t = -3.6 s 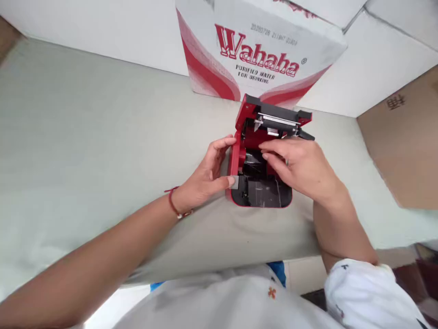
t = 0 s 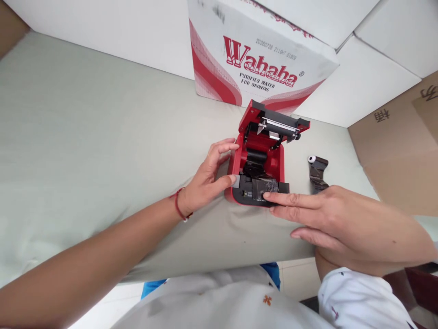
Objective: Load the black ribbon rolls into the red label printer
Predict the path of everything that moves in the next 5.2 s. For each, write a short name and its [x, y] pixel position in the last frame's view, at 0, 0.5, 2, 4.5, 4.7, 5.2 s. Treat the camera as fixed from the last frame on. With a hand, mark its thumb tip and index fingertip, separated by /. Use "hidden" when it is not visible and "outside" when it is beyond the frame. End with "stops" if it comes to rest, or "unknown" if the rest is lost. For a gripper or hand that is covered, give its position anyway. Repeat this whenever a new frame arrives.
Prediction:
black ribbon roll: [318, 164] [318, 164] [318, 164] [318, 163] [316, 158] [350, 192]
black ribbon roll: [257, 158] [257, 159] [267, 188] [293, 145] stops
left hand: [238, 179]/[240, 149] [251, 211]/[264, 206] [230, 179]/[236, 157] [236, 181]/[238, 143] stops
right hand: [293, 223]/[268, 216] [292, 230]/[269, 217] [287, 192]/[266, 192] [315, 160]/[313, 154] [313, 161]/[312, 151] [347, 200]/[328, 190]

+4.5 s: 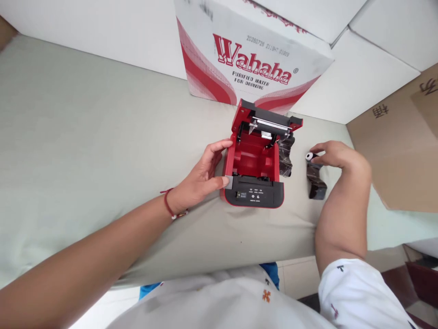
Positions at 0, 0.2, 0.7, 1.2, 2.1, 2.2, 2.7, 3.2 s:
black ribbon roll: [315, 161] [314, 156] [346, 192] [262, 160] [251, 152] [250, 154] [250, 160] [257, 193]
left hand: [230, 182]/[232, 144] [230, 183]/[233, 144] [232, 182]/[235, 144] [232, 182]/[234, 144] [232, 182]/[234, 144] [232, 182]/[235, 144] [235, 211]/[245, 194] [232, 212]/[246, 213]
right hand: [313, 158]/[310, 152] [311, 160]/[310, 149] [343, 199]/[325, 189] [263, 161]/[251, 147] [253, 154]/[244, 144] [254, 153]/[243, 143] [292, 130]/[287, 99] [283, 179]/[262, 176]

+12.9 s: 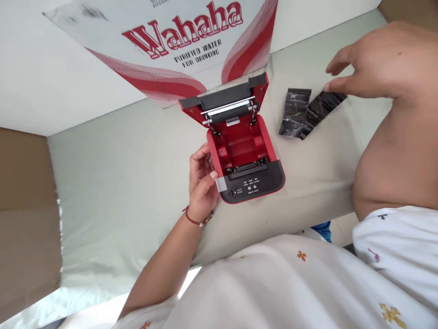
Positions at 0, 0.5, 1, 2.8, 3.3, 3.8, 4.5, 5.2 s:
black ribbon roll: [328, 100] [329, 94] hidden [251, 183] [252, 183] [252, 183] [241, 163] [221, 152]
left hand: [213, 172]/[208, 151] [213, 172]/[209, 150] [213, 171]/[209, 150] [243, 209]/[242, 196] [209, 191]/[211, 173] [219, 184]/[184, 144] unknown

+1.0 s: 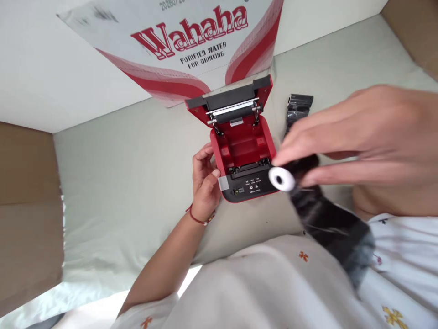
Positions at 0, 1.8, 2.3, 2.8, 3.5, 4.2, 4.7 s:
black ribbon roll: hidden [253, 183] [254, 183] [254, 183] [244, 163] [225, 151] [321, 110]
left hand: [216, 170]/[212, 150] [244, 208]/[243, 196] [211, 189]/[214, 172] [221, 183]/[188, 143] unknown

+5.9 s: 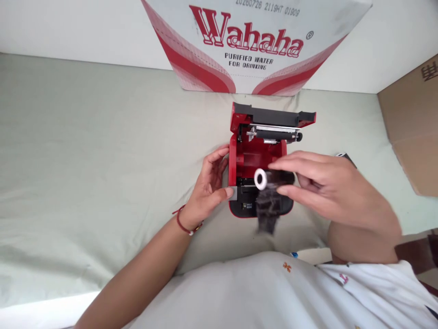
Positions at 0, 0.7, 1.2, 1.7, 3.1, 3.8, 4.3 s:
black ribbon roll: [274, 179] [252, 168] [255, 162] [255, 162] [258, 202] [259, 200] [256, 205]
right hand: [277, 184]/[264, 172] [264, 179]/[251, 174] [280, 219]/[265, 215] [316, 150]/[316, 101] [275, 218]/[261, 211] [277, 221]/[264, 217] [275, 210]/[266, 215]

